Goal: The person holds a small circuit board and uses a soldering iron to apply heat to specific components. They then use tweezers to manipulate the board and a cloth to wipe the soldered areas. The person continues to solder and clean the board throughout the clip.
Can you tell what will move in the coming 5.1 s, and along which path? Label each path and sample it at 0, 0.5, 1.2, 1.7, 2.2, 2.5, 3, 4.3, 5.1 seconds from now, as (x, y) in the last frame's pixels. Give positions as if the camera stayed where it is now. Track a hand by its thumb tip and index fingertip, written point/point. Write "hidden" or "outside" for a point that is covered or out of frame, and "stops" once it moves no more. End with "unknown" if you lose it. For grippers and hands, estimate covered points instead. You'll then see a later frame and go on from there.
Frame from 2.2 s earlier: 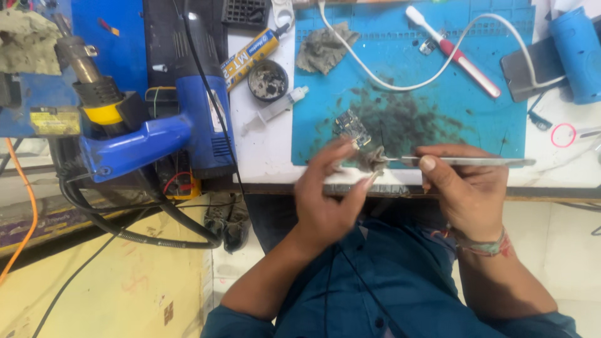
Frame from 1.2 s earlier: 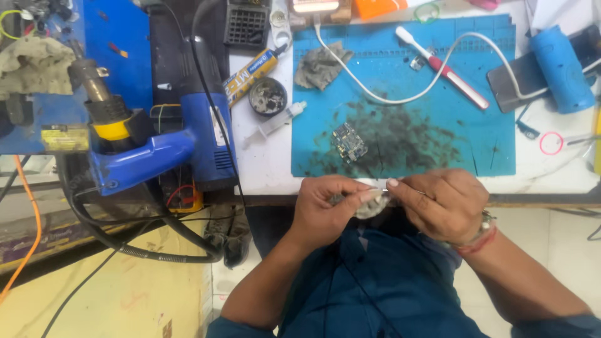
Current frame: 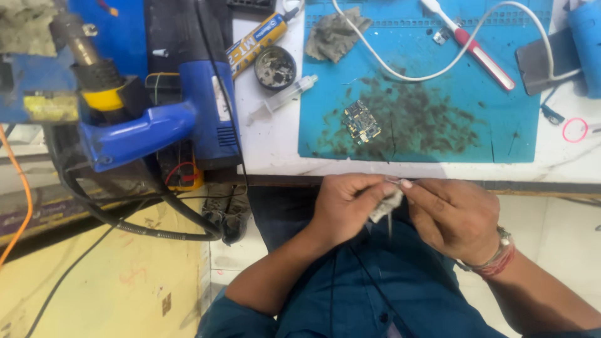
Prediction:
metal tweezers: (391, 216) (397, 189) (418, 136) (408, 149) (404, 151) (398, 158) (399, 157) stops
small grey cloth scrap: (386, 204) (395, 192) (375, 123) (374, 129) stops
left hand: (389, 191)/(395, 186) (394, 228)/(393, 215) (367, 145)/(343, 96) (366, 146)/(345, 101) (364, 147)/(345, 104) (364, 147)/(346, 106) stops
right hand: (415, 200)/(402, 181) (418, 220)/(389, 190) (388, 128)/(390, 125) (380, 134)/(383, 127) (376, 140)/(378, 132) stops

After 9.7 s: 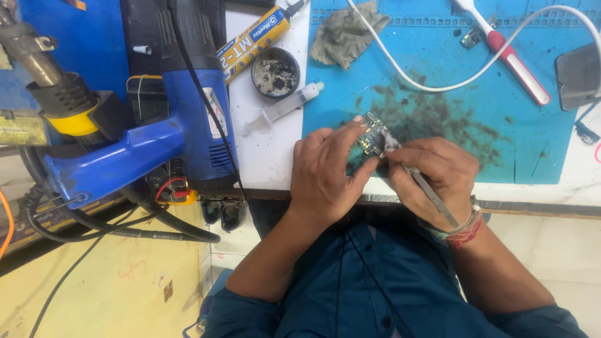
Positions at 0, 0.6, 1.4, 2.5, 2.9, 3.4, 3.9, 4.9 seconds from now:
metal tweezers: (422, 182) (421, 182) (419, 182) (419, 187) (430, 182) (435, 175) (426, 175) (426, 173)
left hand: (373, 163)/(363, 124) (374, 164)/(364, 126) (374, 164)/(364, 126) (374, 164)/(364, 127) (375, 165)/(365, 123) (371, 159)/(371, 110) stops
right hand: (394, 163)/(393, 150) (394, 163)/(393, 150) (390, 163)/(389, 149) (394, 167)/(392, 155) (401, 161)/(401, 149) (403, 161)/(408, 149) (396, 165)/(400, 152) (394, 163)/(398, 150)

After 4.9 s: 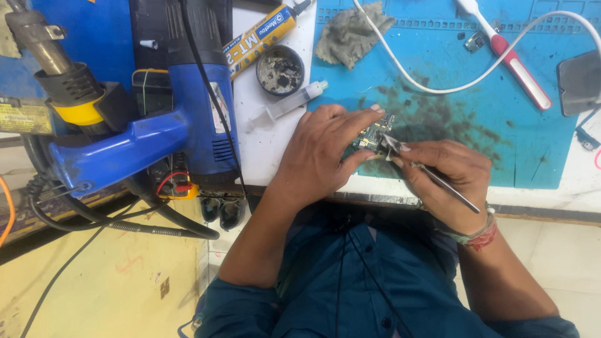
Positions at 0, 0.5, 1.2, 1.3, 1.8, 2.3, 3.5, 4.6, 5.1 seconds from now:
metal tweezers: (432, 175) (431, 175) (434, 178) (434, 175) (433, 176) (433, 177) (429, 184) hidden (338, 41)
right hand: (400, 164)/(405, 151) (403, 165)/(405, 152) (405, 164)/(407, 153) (404, 162)/(408, 151) (405, 164)/(408, 151) (405, 164)/(409, 151) (403, 168)/(408, 156) (419, 53)/(423, 65) (338, 24)/(371, 27)

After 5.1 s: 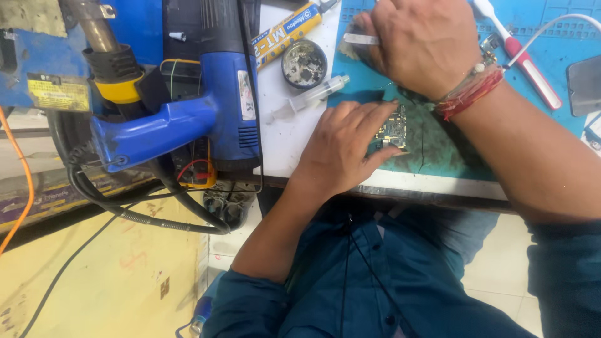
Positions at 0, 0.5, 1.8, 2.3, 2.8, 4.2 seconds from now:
metal tweezers: (364, 39) (366, 34) (376, 27) (377, 25) (380, 10) hidden
right hand: (366, 23)/(395, 29) (369, 15)/(395, 22) (380, 14)/(388, 6) (386, 26)/(389, 11) (396, 12)/(401, 7) unknown

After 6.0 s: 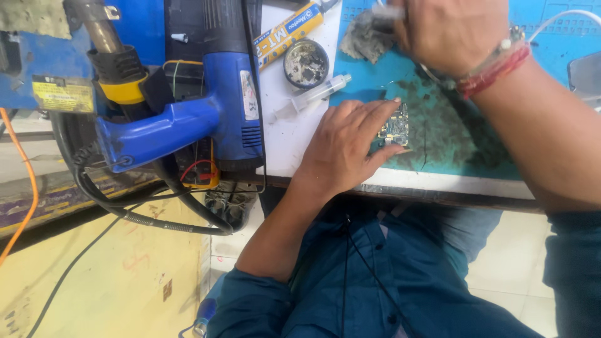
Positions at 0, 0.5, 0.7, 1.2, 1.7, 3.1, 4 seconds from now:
metal tweezers: (391, 12) (540, 145) (539, 168) (484, 233) (448, 229) (461, 159) (465, 155)
small grey cloth scrap: hidden (488, 158) (467, 187) (431, 201) (421, 193) (419, 138) (417, 136)
left hand: (401, 151)/(395, 100) (410, 163)/(403, 111) (434, 205)/(432, 162) (413, 186)/(420, 178) (414, 187)/(429, 179) (399, 153)/(397, 105) (399, 150)/(398, 107)
right hand: (403, 12)/(408, 6) outside/(555, 129) (600, 162)/(519, 167) (469, 217)/(455, 194) (415, 211)/(428, 183) (423, 142)/(427, 131) (423, 140)/(426, 128)

